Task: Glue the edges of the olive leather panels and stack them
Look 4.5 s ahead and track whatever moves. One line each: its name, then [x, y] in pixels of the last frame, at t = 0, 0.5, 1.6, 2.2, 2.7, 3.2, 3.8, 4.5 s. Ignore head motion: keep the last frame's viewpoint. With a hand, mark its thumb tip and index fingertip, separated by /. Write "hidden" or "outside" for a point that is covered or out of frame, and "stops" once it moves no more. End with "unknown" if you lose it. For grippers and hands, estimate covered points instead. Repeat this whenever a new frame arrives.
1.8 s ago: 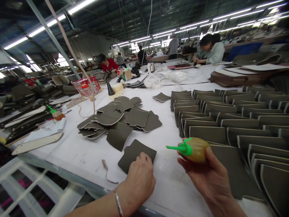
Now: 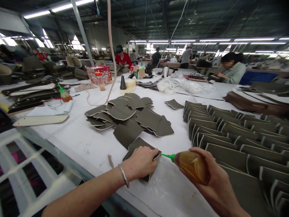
amber glue bottle with green nozzle: [191, 166] [192, 165] [192, 175] [190, 181] [192, 180] [194, 167] [193, 172] [194, 165]
left hand: [153, 161]/[157, 157] [155, 161]/[158, 156] [154, 160]/[159, 153] stops
right hand: [183, 169]/[190, 152] [184, 167]/[191, 151] [186, 174]/[189, 158] [186, 183]/[189, 165] [188, 185]/[190, 166] [190, 172]/[194, 157] [189, 176]/[191, 159] [189, 167]/[195, 153]

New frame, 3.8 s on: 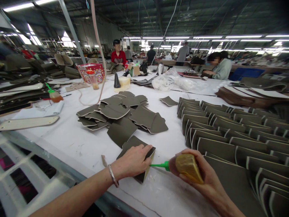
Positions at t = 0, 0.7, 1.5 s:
amber glue bottle with green nozzle: [185, 167] [186, 160] [185, 174]
right hand: [181, 171]/[184, 154] [182, 163]/[187, 148] [183, 173]/[183, 159]

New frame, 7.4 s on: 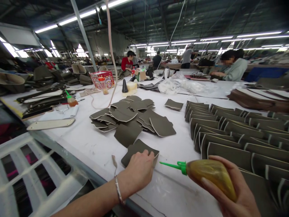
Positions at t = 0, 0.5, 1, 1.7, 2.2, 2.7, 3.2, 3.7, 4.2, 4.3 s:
amber glue bottle with green nozzle: hidden [190, 168] [190, 167] [190, 169] [187, 179] [185, 187] [190, 180] [186, 182] [188, 177] [191, 168]
left hand: [148, 167]/[152, 160] [148, 165]/[157, 158] [149, 166]/[158, 157] [149, 169]/[157, 156] stops

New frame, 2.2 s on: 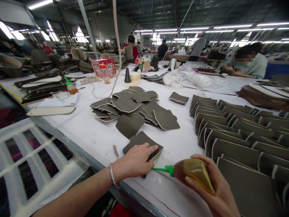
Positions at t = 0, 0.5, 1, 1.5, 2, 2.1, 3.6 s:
amber glue bottle with green nozzle: [193, 174] [191, 182] [196, 176] [192, 178] [193, 172] [197, 164] [219, 173]
left hand: [151, 160]/[159, 148] [151, 161]/[159, 148] [151, 161]/[158, 147] [151, 161]/[159, 148] [151, 161]/[159, 148] [151, 161]/[159, 148] [135, 149]/[133, 142]
right hand: [187, 175]/[192, 159] [186, 180]/[191, 164] [188, 178]/[194, 163] [188, 177]/[194, 162] [189, 171]/[196, 156] [191, 166]/[200, 153] [227, 170]/[213, 160]

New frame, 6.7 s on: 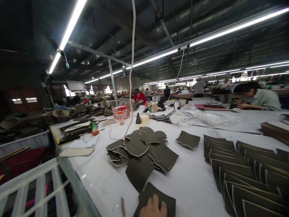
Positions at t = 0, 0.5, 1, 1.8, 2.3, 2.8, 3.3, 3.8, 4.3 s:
olive leather panel: hidden [155, 206] [154, 212] [154, 210] [155, 211] [155, 211] [155, 212] stops

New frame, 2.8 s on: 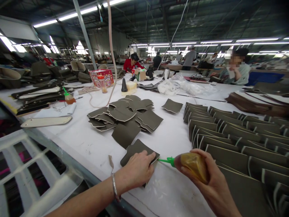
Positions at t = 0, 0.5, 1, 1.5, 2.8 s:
amber glue bottle with green nozzle: [190, 166] [188, 174] [188, 177] [188, 180] [190, 171]
right hand: [184, 166]/[191, 153] [182, 173]/[186, 157] [183, 178]/[187, 163] [183, 182]/[186, 164] [187, 171]/[192, 157]

